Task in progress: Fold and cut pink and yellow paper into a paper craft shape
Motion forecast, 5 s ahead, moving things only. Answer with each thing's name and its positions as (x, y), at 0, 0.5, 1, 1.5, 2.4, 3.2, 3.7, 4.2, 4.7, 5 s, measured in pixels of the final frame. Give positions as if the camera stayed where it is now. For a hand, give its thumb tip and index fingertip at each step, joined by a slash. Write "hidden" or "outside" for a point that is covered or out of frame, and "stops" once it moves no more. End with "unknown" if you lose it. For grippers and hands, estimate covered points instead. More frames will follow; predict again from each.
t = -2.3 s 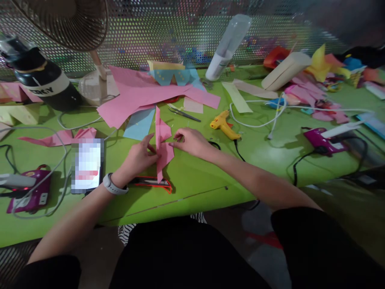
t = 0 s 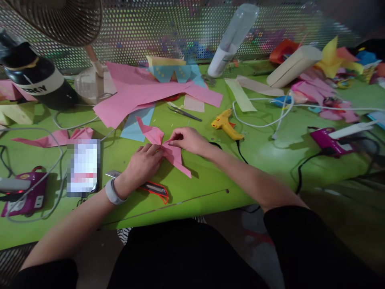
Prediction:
left hand: (160, 157)/(162, 153) (159, 157)/(162, 154) (161, 158)/(164, 150) (162, 157)/(165, 150) (171, 160)/(169, 147) (172, 161)/(169, 148) (172, 161)/(170, 146) (171, 161)/(170, 148) (171, 161)/(168, 146) (163, 146)/(158, 143)
right hand: (168, 145)/(171, 144) (172, 145)/(171, 149) (175, 146)/(170, 150) (182, 147)/(173, 144) (180, 148)/(173, 142) (183, 150)/(178, 148) (184, 150)/(177, 150) (172, 156)/(170, 139) stops

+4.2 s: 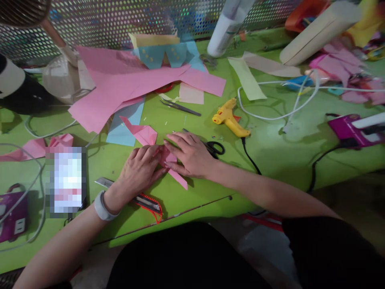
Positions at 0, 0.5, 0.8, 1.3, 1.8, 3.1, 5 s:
left hand: (166, 168)/(164, 152) (166, 169)/(161, 151) (155, 153)/(150, 149) (154, 152)/(149, 160) (154, 154)/(151, 160) (163, 148)/(148, 159) (157, 155)/(145, 158)
right hand: (166, 163)/(163, 143) (165, 164)/(163, 142) (166, 163)/(162, 142) (166, 158)/(162, 144) (167, 151)/(165, 151) (168, 161)/(169, 157) (171, 149)/(179, 152)

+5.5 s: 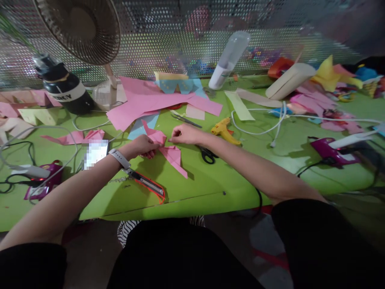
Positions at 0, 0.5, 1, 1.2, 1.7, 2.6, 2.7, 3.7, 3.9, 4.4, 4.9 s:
pink folded paper glasses: (164, 148) (163, 149) (166, 130) (168, 125) (167, 134) (163, 131) (164, 133) (161, 143) (161, 143) (167, 154) (167, 156)
left hand: (164, 149)/(154, 152) (152, 139)/(147, 135) (162, 124)/(160, 129) (170, 139)/(169, 136) (159, 143)/(160, 143) (145, 127)/(148, 137) (145, 128)/(148, 140) (149, 136)/(148, 149) (148, 135)/(147, 149) (162, 147)/(163, 157) (161, 148)/(161, 157)
right hand: (168, 141)/(174, 141) (170, 153)/(174, 149) (170, 139)/(177, 138) (171, 134)/(176, 135) (182, 122)/(182, 122) (187, 124)/(176, 126) (196, 118)/(175, 129) (178, 134)/(177, 140) (177, 134)/(177, 142) (165, 150)/(167, 152) (166, 151)/(170, 155)

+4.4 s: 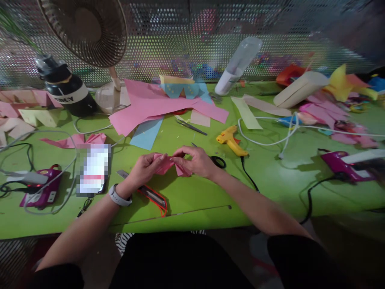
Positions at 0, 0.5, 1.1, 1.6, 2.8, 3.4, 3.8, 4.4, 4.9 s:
pink folded paper glasses: (171, 164) (172, 166) (175, 165) (172, 153) (173, 150) (166, 157) (169, 152) (170, 141) (167, 138)
left hand: (167, 157)/(168, 166) (165, 158)/(165, 167) (165, 156)/(161, 167) (157, 145)/(150, 160) (140, 138)/(147, 141) (141, 141)/(144, 137) (149, 149)/(150, 140) (151, 150)/(136, 127) (150, 150)/(140, 131)
right hand: (170, 161)/(172, 161) (171, 162)/(174, 164) (174, 159)/(174, 161) (183, 145)/(181, 149) (189, 138)/(187, 145) (180, 162)/(174, 161) (185, 152)/(179, 145) (184, 145)/(183, 139) (188, 144)/(187, 139)

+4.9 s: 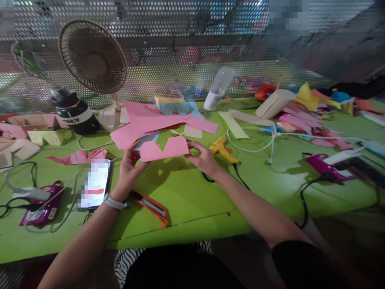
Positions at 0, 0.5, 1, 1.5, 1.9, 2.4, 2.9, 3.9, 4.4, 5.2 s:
pink folded paper glasses: (164, 149) (167, 151) (165, 146) (164, 142) (168, 163) stops
narrow yellow paper strip: (178, 135) (178, 135) (178, 135) (178, 135) (178, 135) (178, 134) (180, 121) (167, 167) (168, 173) (169, 178)
left hand: (149, 162)/(140, 144) (150, 165)/(143, 145) (150, 163)/(142, 144) (143, 157)/(138, 142) (139, 164)/(139, 142) (144, 157)/(146, 150) (145, 157)/(147, 150) (157, 164)/(158, 159) (166, 175)/(167, 173) (169, 181)/(169, 181)
right hand: (184, 154)/(183, 150) (186, 153)/(181, 153) (179, 151)/(181, 151) (179, 149)/(179, 147) (186, 137)/(184, 135) (184, 133)/(183, 134) (187, 126)/(186, 127) (174, 161)/(166, 160) (168, 173)/(169, 173) (169, 179)/(170, 180)

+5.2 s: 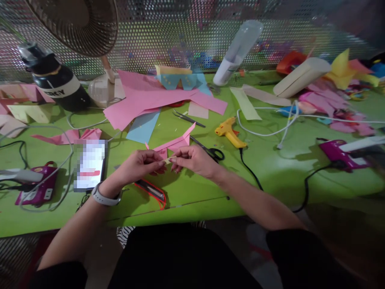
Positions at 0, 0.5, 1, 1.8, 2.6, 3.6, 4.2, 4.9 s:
pink folded paper glasses: (171, 146) (171, 146) (171, 146) (171, 146) (171, 146) (170, 136) (172, 122) (172, 122)
narrow yellow paper strip: (167, 161) (160, 162) (156, 166) (168, 134) (180, 108) (180, 108) hidden hidden
wide pale yellow paper piece: (245, 104) (245, 104) (245, 104) (245, 104) (240, 94) (168, 178) (161, 150) (171, 155)
orange utility knife: (149, 189) (149, 189) (149, 189) (149, 189) (149, 189) (149, 189) (154, 184) (147, 140)
left hand: (167, 165)/(167, 165) (164, 160)/(164, 163) (164, 157)/(170, 159) (156, 148)/(163, 153) (171, 175)/(172, 174) (171, 157)/(172, 140) (157, 193)/(155, 165) (144, 145)/(139, 141)
right hand: (168, 164)/(169, 164) (178, 155)/(174, 150) (175, 162)/(169, 160) (187, 128)/(184, 125) (231, 102)/(235, 99) (180, 170)/(170, 166) (178, 140)/(168, 134) (179, 166)/(177, 165)

